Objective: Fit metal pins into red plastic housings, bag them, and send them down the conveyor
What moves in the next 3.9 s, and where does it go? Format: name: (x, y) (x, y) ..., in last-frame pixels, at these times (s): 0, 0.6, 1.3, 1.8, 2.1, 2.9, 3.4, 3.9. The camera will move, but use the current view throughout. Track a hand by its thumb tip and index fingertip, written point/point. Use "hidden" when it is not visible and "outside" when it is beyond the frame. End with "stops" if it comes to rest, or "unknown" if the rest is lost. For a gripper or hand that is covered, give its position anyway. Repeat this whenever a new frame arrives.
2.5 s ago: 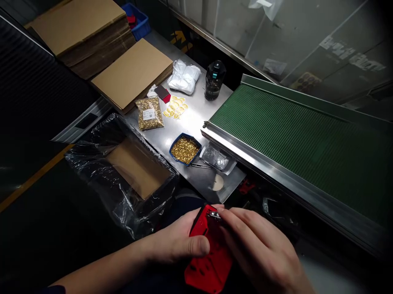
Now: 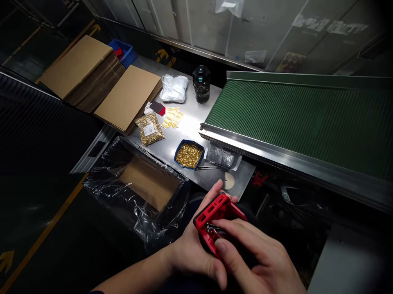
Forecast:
red plastic housing: (218, 222) (220, 232) (224, 233) (226, 238) (228, 242) (202, 220) (198, 217) (203, 217)
small metal clippers: (213, 229) (225, 226) (220, 236) (224, 237) (225, 234) (228, 191) (213, 178) hidden
left hand: outside/(216, 185) (224, 293)/(218, 187) outside/(226, 193) outside/(231, 195) outside/(235, 198) (190, 205)/(214, 202) (187, 213)/(203, 205) (195, 230)/(206, 196)
right hand: (221, 246)/(213, 225) (234, 242)/(225, 225) (233, 255)/(220, 235) (238, 255)/(223, 236) (238, 250)/(223, 233) (228, 193)/(226, 190) (215, 180)/(214, 178) (214, 172)/(209, 180)

